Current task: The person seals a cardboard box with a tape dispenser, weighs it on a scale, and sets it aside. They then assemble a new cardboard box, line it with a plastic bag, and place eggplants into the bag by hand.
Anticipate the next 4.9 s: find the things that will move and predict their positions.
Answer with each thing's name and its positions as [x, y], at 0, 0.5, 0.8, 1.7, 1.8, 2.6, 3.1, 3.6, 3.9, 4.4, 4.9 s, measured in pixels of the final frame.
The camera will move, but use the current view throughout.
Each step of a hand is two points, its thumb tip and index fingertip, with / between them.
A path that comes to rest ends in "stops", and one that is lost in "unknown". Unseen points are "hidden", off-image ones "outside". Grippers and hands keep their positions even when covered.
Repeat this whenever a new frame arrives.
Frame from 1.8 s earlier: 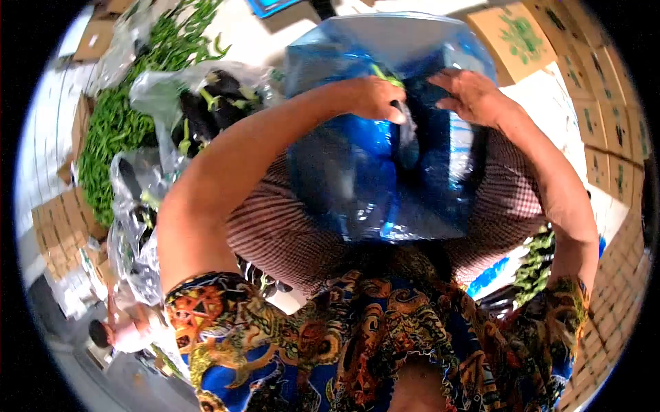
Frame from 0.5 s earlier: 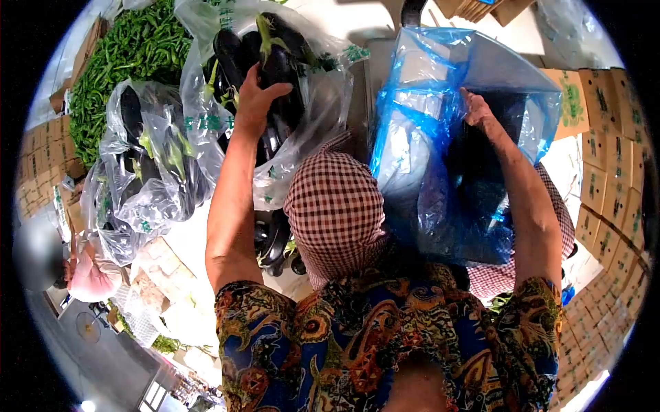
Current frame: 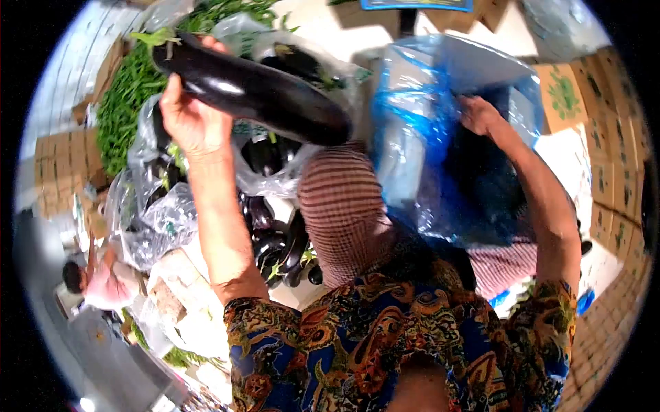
blue plastic liner bag: [454, 139] [458, 136] [458, 136] [458, 136] [458, 136] [458, 136] [450, 143] [465, 157] [455, 154] [461, 154] [451, 149]
plump dark eggplant: hidden hidden hidden hidden hidden [485, 154] [487, 155] [487, 155] [487, 155] [496, 173] [484, 177]
long glossy eggplant: [253, 91] [581, 124] [581, 197] [575, 273] [573, 267] [575, 240] stops
left hand: [169, 82]/[190, 45] [595, 139]/[600, 91] [583, 239]/[598, 250] [509, 120]/[502, 108] [461, 105]/[456, 97] [457, 116]/[443, 99] [456, 92]/[441, 94] [483, 98]/[478, 92] [467, 104]/[465, 99] [507, 148]/[506, 133] [459, 112]/[453, 104]
right hand: [459, 110]/[455, 102] [573, 214]/[605, 184] [572, 262]/[589, 253] [561, 281]/[556, 286] [558, 277]/[555, 283] [556, 260]/[562, 261] [555, 244]/[555, 242] [528, 141]/[532, 116] [487, 109]/[483, 97] [491, 92]/[487, 96] [507, 144]/[506, 140]

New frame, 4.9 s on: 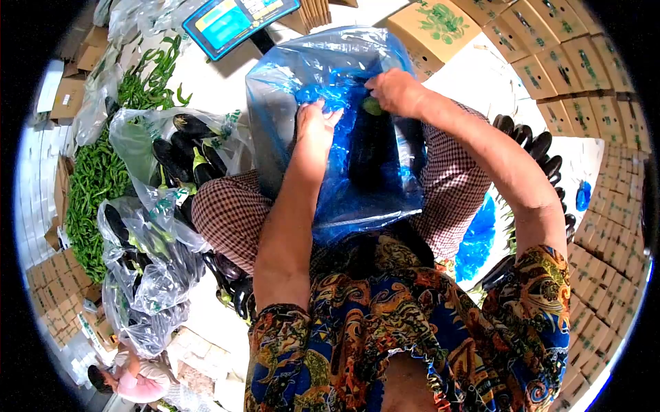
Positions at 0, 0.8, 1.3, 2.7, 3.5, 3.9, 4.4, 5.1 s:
blue plastic liner bag: [338, 134] [308, 116] stops
plump dark eggplant: [369, 142] [437, 116] [490, 124] [556, 207] [548, 192] [548, 193] hidden hidden
left hand: [321, 98]/[318, 93] [402, 134]/[406, 72] [475, 114]/[513, 81] [438, 89]/[428, 76] [372, 99]/[364, 94] [347, 86]/[338, 80] [199, 120]/[201, 112] [203, 187]/[195, 182]
right hand: [376, 98]/[377, 95] [509, 236]/[523, 185] [484, 233]/[494, 133] [551, 227]/[541, 220] [533, 200]/[535, 213] [522, 199]/[530, 212] [516, 189]/[516, 187] [337, 156]/[321, 140]

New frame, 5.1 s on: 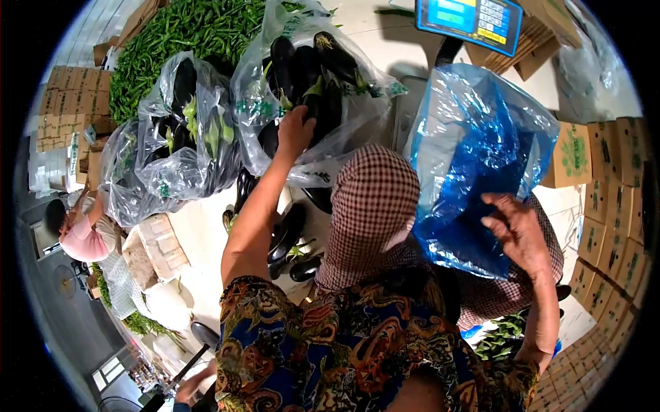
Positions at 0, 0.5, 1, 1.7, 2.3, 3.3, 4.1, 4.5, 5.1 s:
eggplant with tan scars: [337, 59] [334, 51] [278, 55] [324, 74] [552, 156] [564, 257] [214, 238] [221, 241] [533, 212]
left hand: [312, 119]/[306, 108] [359, 81]/[369, 65] [280, 76]/[267, 47] [206, 46]/[230, 23] [526, 152]/[538, 65] [499, 274]/[524, 218] [210, 231]/[207, 218] [211, 236]/[205, 215] [517, 279]/[542, 283]
right hand: [490, 221]/[488, 199] [462, 211]/[461, 190] [466, 211]/[464, 189] [479, 202]/[509, 145] [584, 224]/[594, 180] [595, 305]/[619, 253] [471, 212]/[468, 195] [463, 224]/[458, 206] [544, 202]/[523, 205]

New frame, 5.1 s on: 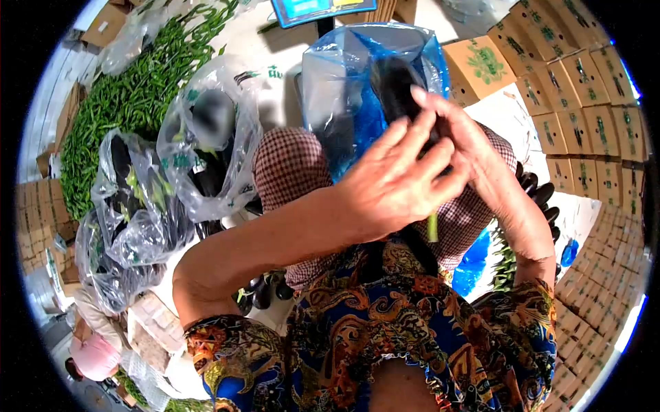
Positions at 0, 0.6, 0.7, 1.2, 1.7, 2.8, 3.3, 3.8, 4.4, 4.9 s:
blue plastic liner bag: [366, 98] [379, 111] [368, 109] [363, 117] [356, 110] [367, 119] stops
eggplant with tan scars: [404, 103] [423, 106] [403, 95] [357, 101] hidden hidden hidden hidden [367, 142] [367, 142]
curved dark eggplant: hidden hidden hidden hidden hidden [245, 258] [189, 272] [166, 172] [393, 123] [400, 121]
left hand: [431, 173]/[461, 160] [327, 60]/[335, 50] [293, 62]/[299, 53] [291, 99]/[295, 88] [298, 111]/[300, 97] [252, 271]/[235, 257] [179, 286]/[188, 266] [123, 207]/[165, 154] [399, 107]/[380, 99] [398, 125]/[370, 106]
right hand: [421, 93]/[405, 110] [421, 112]/[423, 115] [400, 107]/[416, 96] [351, 131]/[372, 104] [363, 136]/[374, 112] [406, 141]/[400, 139] [358, 143]/[353, 140] [395, 110]/[391, 93] [414, 96]/[423, 73] [406, 103]/[417, 83]

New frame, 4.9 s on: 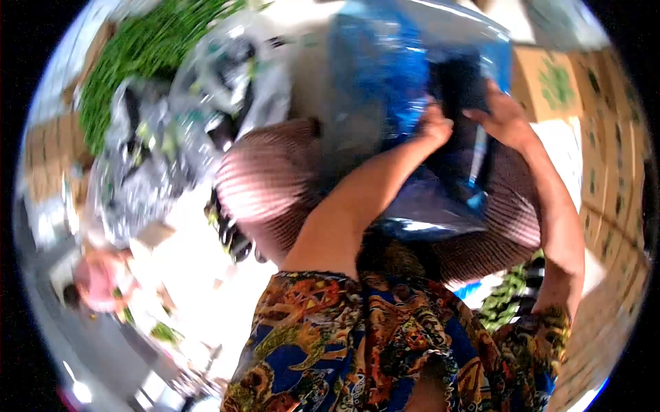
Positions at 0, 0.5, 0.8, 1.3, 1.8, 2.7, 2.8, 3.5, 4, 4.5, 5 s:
thick shiny eggplant: [214, 242] [214, 242] [214, 242] [228, 232] [179, 248] [108, 241] [311, 188] [464, 157] hidden hidden hidden
left hand: [450, 124]/[425, 91] [165, 276]/[160, 264] [229, 234]/[204, 223] [236, 236]/[220, 225] [185, 255]/[195, 240] [149, 219]/[93, 135] [224, 194]/[125, 66] [275, 116]/[282, 88] [244, 230]/[245, 222] [540, 112]/[540, 104] [478, 136]/[497, 128]
right hand: [469, 111]/[489, 91] [481, 112]/[476, 89] [478, 139]/[467, 116] [462, 157]/[457, 134] [423, 176]/[426, 146] [532, 92]/[436, 86] [483, 178]/[448, 76] [449, 141]/[490, 115] [385, 153]/[378, 143] [553, 346]/[582, 318] [436, 336]/[450, 347]

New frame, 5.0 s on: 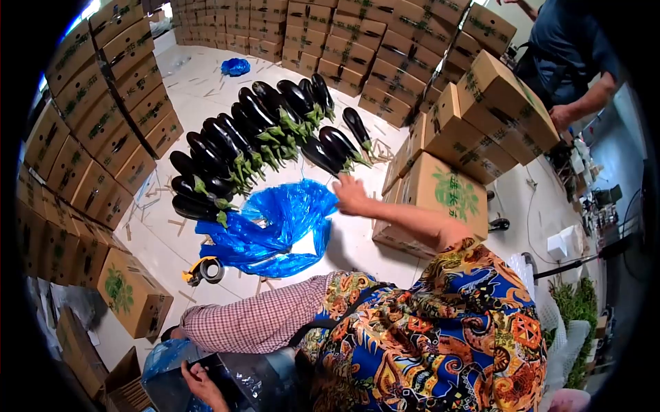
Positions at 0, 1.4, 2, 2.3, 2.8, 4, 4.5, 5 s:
right hand: [339, 201]/[335, 178] [410, 63]/[430, 45] [427, 67]/[444, 49] [426, 76]/[442, 60] [421, 96]/[432, 85] [425, 28]/[452, 14] [390, 46]/[409, 30] [325, 206]/[328, 192]

